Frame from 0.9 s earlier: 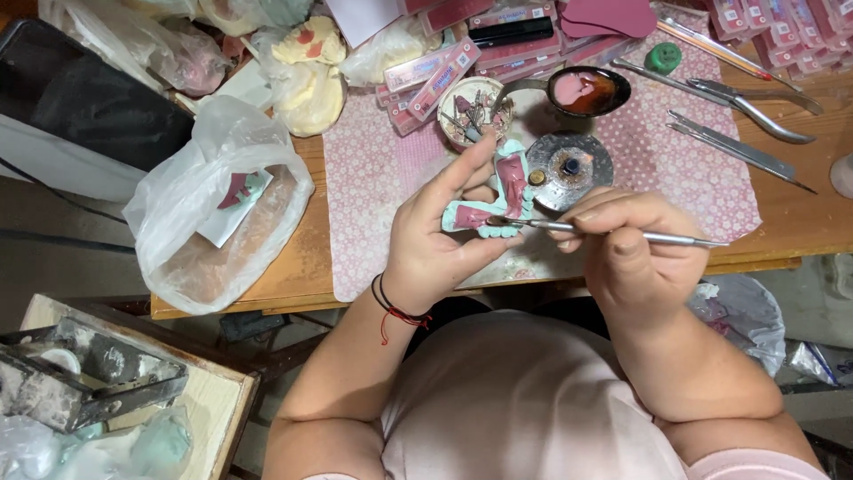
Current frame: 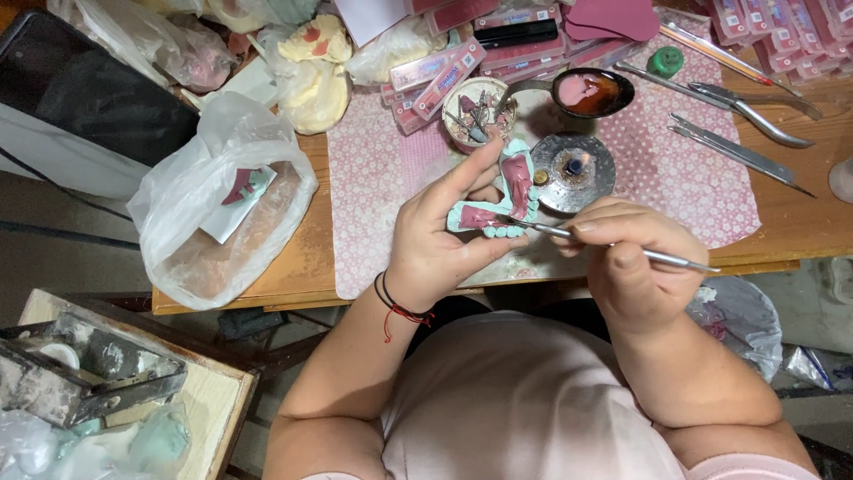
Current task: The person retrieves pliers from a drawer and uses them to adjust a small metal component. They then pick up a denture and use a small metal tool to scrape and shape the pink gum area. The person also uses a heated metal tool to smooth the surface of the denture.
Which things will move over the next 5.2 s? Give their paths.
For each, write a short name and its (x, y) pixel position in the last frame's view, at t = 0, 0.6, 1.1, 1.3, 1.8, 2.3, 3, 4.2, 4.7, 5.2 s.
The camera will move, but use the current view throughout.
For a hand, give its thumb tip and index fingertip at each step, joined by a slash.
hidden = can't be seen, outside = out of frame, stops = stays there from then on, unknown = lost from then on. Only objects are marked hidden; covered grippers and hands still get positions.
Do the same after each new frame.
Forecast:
slim metal wax carving tool: (616, 247) (621, 248) (624, 256) (651, 247) (691, 136) (624, 218) (593, 236) (608, 235) (608, 229) (723, 155)
left hand: (529, 243)/(496, 146) (522, 238)/(493, 148) (517, 236)/(491, 146) (517, 232)/(487, 135) (512, 228)/(477, 129) (508, 225)/(492, 137) (505, 230)/(491, 136) stops
right hand: (617, 251)/(583, 232) (620, 257)/(592, 230) (627, 268)/(595, 241) (656, 256)/(627, 230) (698, 117)/(677, 122) (639, 216)/(610, 210) (596, 238)/(574, 227) (600, 234)/(580, 224) (603, 231)/(582, 220) (721, 145)/(705, 137)

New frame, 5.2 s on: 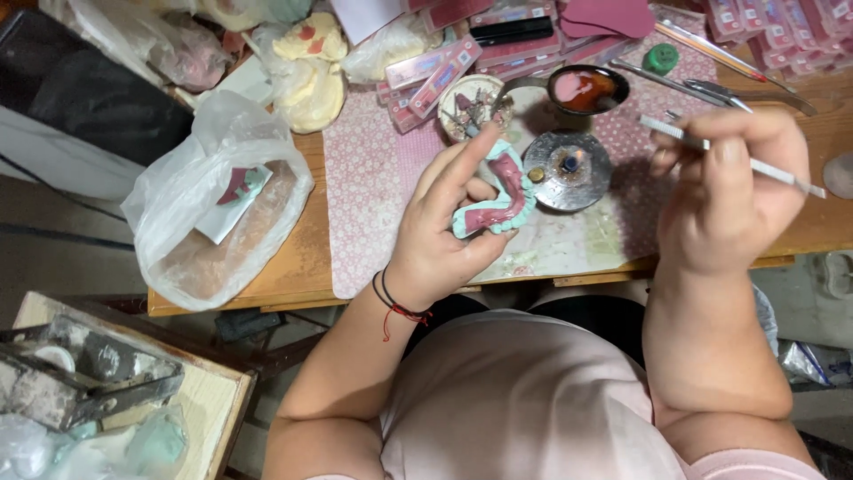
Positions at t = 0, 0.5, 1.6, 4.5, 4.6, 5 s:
teal dental model with pink wax: (508, 201) (500, 200) (562, 261) (223, 216) (219, 208) (211, 214)
slim metal wax carving tool: (722, 152) (755, 142) (653, 116) hidden (686, 147) (686, 147)
left hand: (499, 227)/(491, 135) (505, 221)/(477, 126) (549, 288)/(586, 200) (241, 224)/(180, 223) (241, 214)/(191, 220) (240, 227)/(193, 239)
right hand: (721, 142)/(704, 135) (775, 122)/(749, 113) (663, 153)/(671, 144) (558, 263)/(567, 252) (510, 248)/(522, 242) (488, 216)/(489, 213)

